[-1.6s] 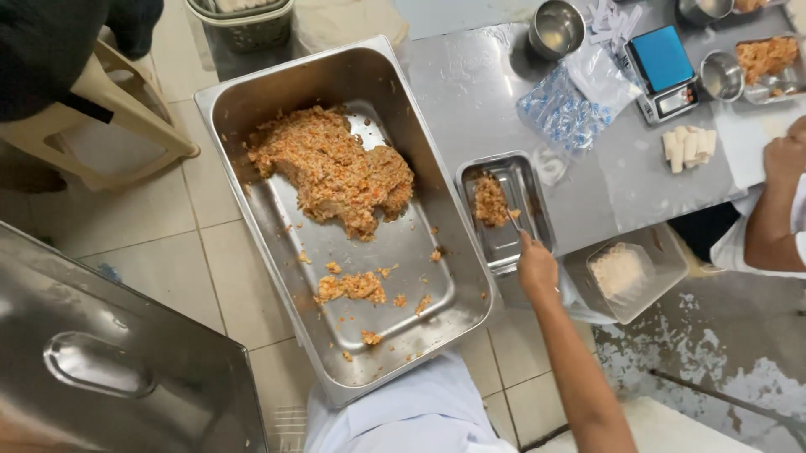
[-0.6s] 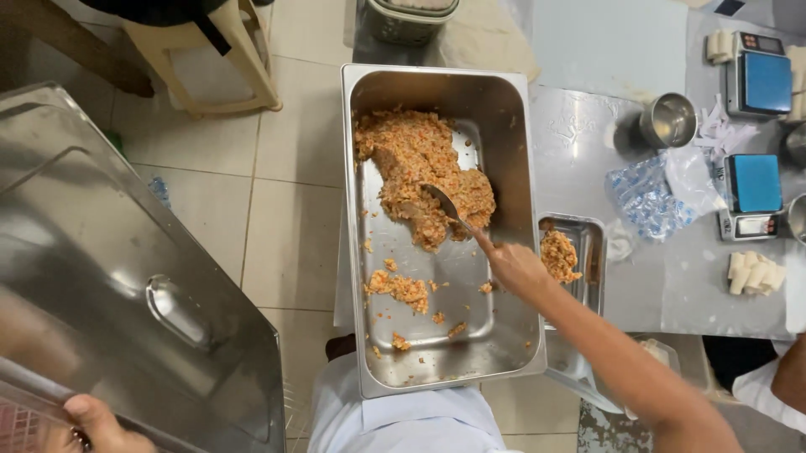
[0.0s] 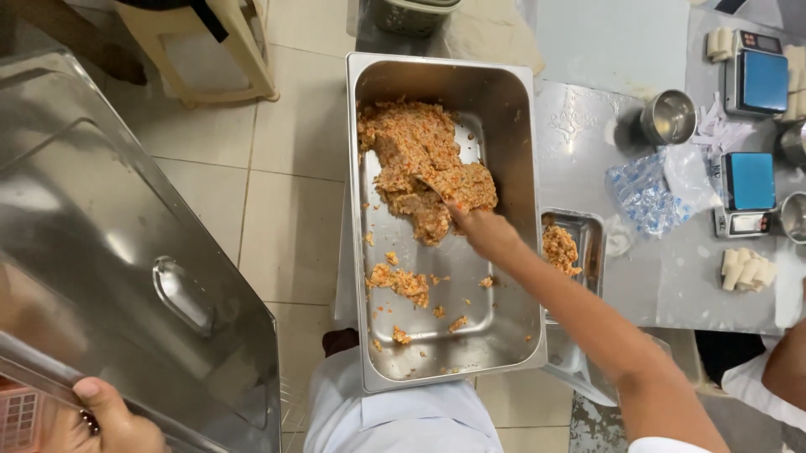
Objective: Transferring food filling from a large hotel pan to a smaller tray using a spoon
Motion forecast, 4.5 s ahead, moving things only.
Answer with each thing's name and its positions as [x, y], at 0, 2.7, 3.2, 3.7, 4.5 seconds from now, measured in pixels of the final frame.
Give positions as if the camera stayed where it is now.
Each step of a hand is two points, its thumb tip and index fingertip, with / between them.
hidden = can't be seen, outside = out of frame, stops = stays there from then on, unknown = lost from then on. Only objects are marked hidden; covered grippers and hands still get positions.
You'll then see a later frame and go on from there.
metal serving spoon: [458, 211] [449, 183] [422, 206] [440, 211] [491, 209]
stainless steel pan lid: [145, 283] hidden hidden [126, 291] [221, 288]
right hand: [478, 224]/[448, 200] [448, 191]/[448, 192] [415, 219]/[408, 210] [447, 212]/[419, 197] [495, 215]/[495, 192]

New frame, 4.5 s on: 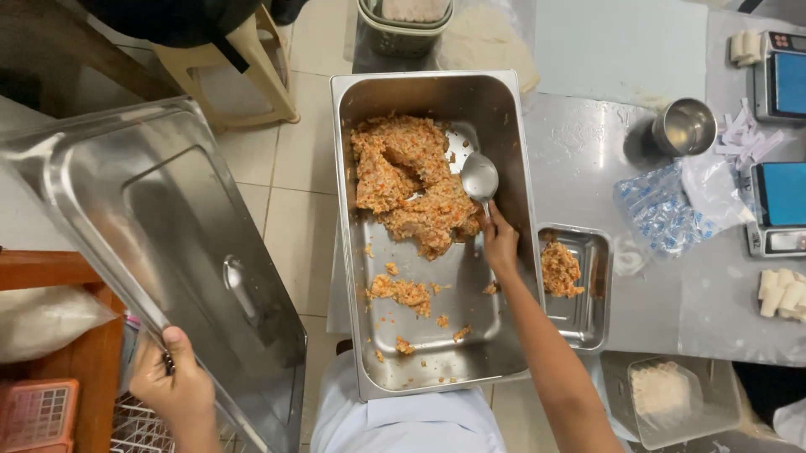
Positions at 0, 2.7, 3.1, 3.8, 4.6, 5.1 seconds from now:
metal serving spoon: [489, 216] [674, 361] [476, 167] [421, 174] [438, 178] [515, 155]
stainless steel pan lid: [201, 283] [196, 262] [171, 292] [162, 286] [160, 266] [158, 264]
left hand: [167, 331]/[185, 350] [125, 315]/[138, 354] [133, 346]/[150, 382] [126, 338]/[144, 337] [122, 320]/[141, 312] [122, 322]/[136, 309]
right hand: [493, 223]/[492, 199] [661, 351]/[655, 327] [466, 165]/[444, 161] [430, 191]/[413, 153] [439, 187]/[430, 159] [501, 151]/[498, 152]

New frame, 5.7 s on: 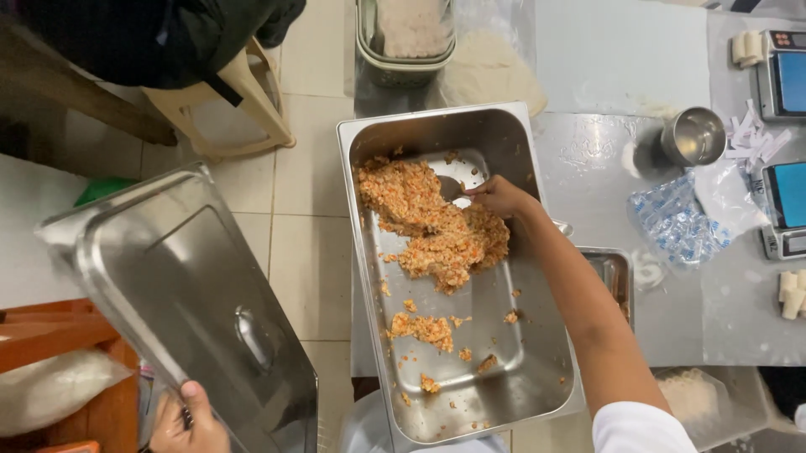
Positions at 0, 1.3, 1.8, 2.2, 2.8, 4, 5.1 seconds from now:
metal serving spoon: [494, 201] [467, 216] [447, 238] [449, 244] [505, 299] [654, 344] [519, 281]
stainless steel pan lid: [214, 327] [343, 298] [341, 293] [328, 287] [309, 285] [314, 295] [307, 313]
left hand: [187, 385]/[201, 407] [338, 298]/[323, 330] [333, 288]/[332, 320] [320, 294]/[320, 319] [292, 296]/[294, 321] [288, 300]/[279, 337] [293, 317]/[298, 337]
right hand: [468, 204]/[463, 198] [426, 204]/[454, 210] [422, 225]/[435, 240] [430, 231]/[443, 256] [494, 290]/[503, 315] [626, 316]/[640, 339] [503, 275]/[491, 265]

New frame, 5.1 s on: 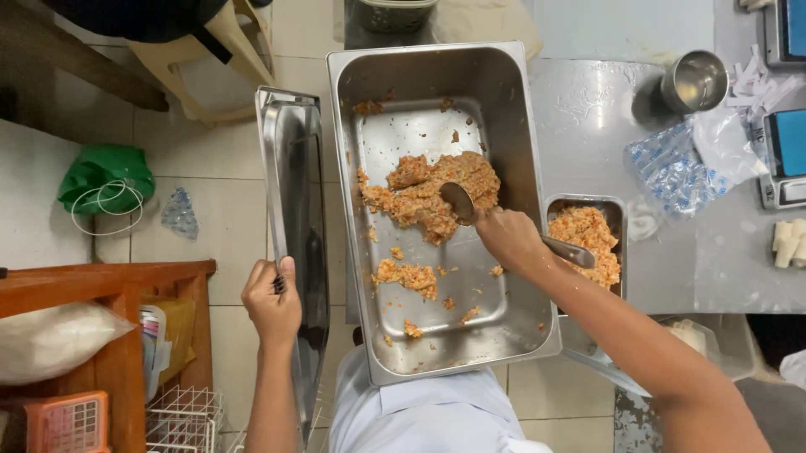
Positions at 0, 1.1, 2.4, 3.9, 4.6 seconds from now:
metal serving spoon: [509, 229] [486, 214] [445, 244] [483, 265] [590, 325]
stainless steel pan lid: [297, 258] [274, 255] [296, 249] [310, 241] [310, 235]
left hand: [283, 260]/[289, 281] [262, 260]/[266, 281] [283, 252]/[287, 273] [287, 241]/[276, 274] [292, 234]/[280, 269]
right hand: [493, 223]/[482, 214] [459, 218]/[454, 206] [436, 253]/[424, 237] [476, 268]/[471, 252] [579, 326]/[572, 311]

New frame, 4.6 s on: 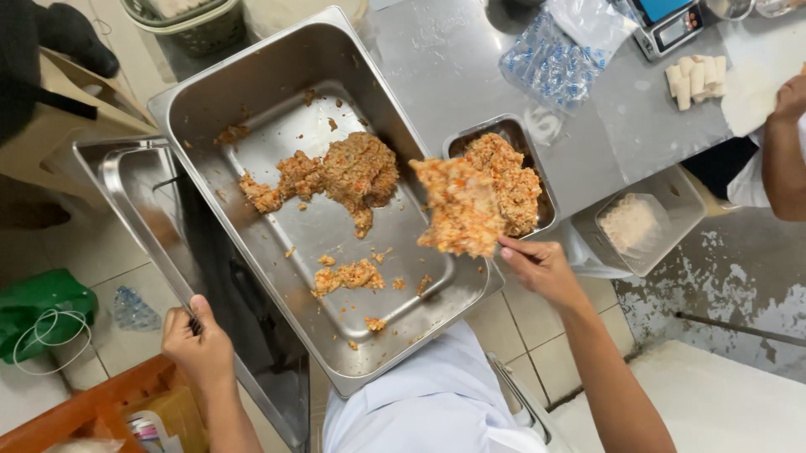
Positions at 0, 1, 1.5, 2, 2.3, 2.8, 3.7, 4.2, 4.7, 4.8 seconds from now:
metal serving spoon: [514, 249] [609, 231] [525, 246] [388, 190] [352, 199] [382, 200] [371, 128] [310, 99] [303, 103] [300, 116]
stainless steel pan lid: [214, 289] [206, 287] [207, 293] [222, 316] [224, 326] [205, 340] [187, 345] [196, 339] [195, 344] [194, 345]
left hand: [192, 298]/[198, 336] [193, 305]/[205, 336] [193, 306]/[206, 342] [210, 330]/[226, 351] [214, 337]/[231, 357] [195, 350]/[205, 380] [177, 359]/[191, 389] [185, 354]/[197, 382] [185, 360]/[201, 386] [184, 362]/[202, 385]
right hand: [505, 255]/[495, 244] [590, 221]/[590, 212] [516, 242]/[513, 231] [389, 198]/[370, 181] [342, 203]/[346, 192] [376, 201]/[367, 200] [367, 126]/[366, 123] [313, 102]/[293, 103] [306, 108]/[280, 112] [292, 123]/[281, 131]

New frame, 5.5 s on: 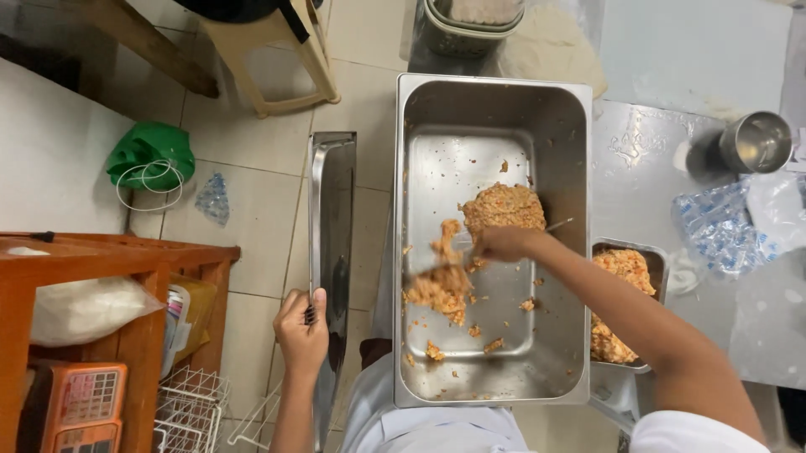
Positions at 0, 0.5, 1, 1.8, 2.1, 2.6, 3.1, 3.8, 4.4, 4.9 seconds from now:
metal serving spoon: [491, 249] [514, 240] [486, 119] [484, 227] [464, 204] [521, 256] [548, 290] [574, 306] [581, 285] [558, 265]
stainless steel pan lid: [330, 283] [330, 294] [330, 301] [331, 304] [331, 306] [327, 306] [328, 298] [330, 295] [322, 288] [322, 284]
left hand: [318, 292]/[312, 320] [316, 302]/[307, 332] [318, 316]/[312, 345] [318, 314]/[319, 342] [319, 315]/[319, 343] [314, 312]/[313, 341] [316, 300]/[314, 325] [317, 291]/[312, 318] [310, 288]/[309, 311] [309, 284]/[305, 310]
right hand: [481, 256]/[476, 264] [507, 240]/[491, 253] [472, 126]/[468, 129] [502, 222]/[504, 228] [465, 211]/[464, 214] [502, 262]/[504, 264] [547, 299]/[536, 279] [562, 300]/[557, 283] [564, 276]/[560, 276] [549, 273]/[546, 274]

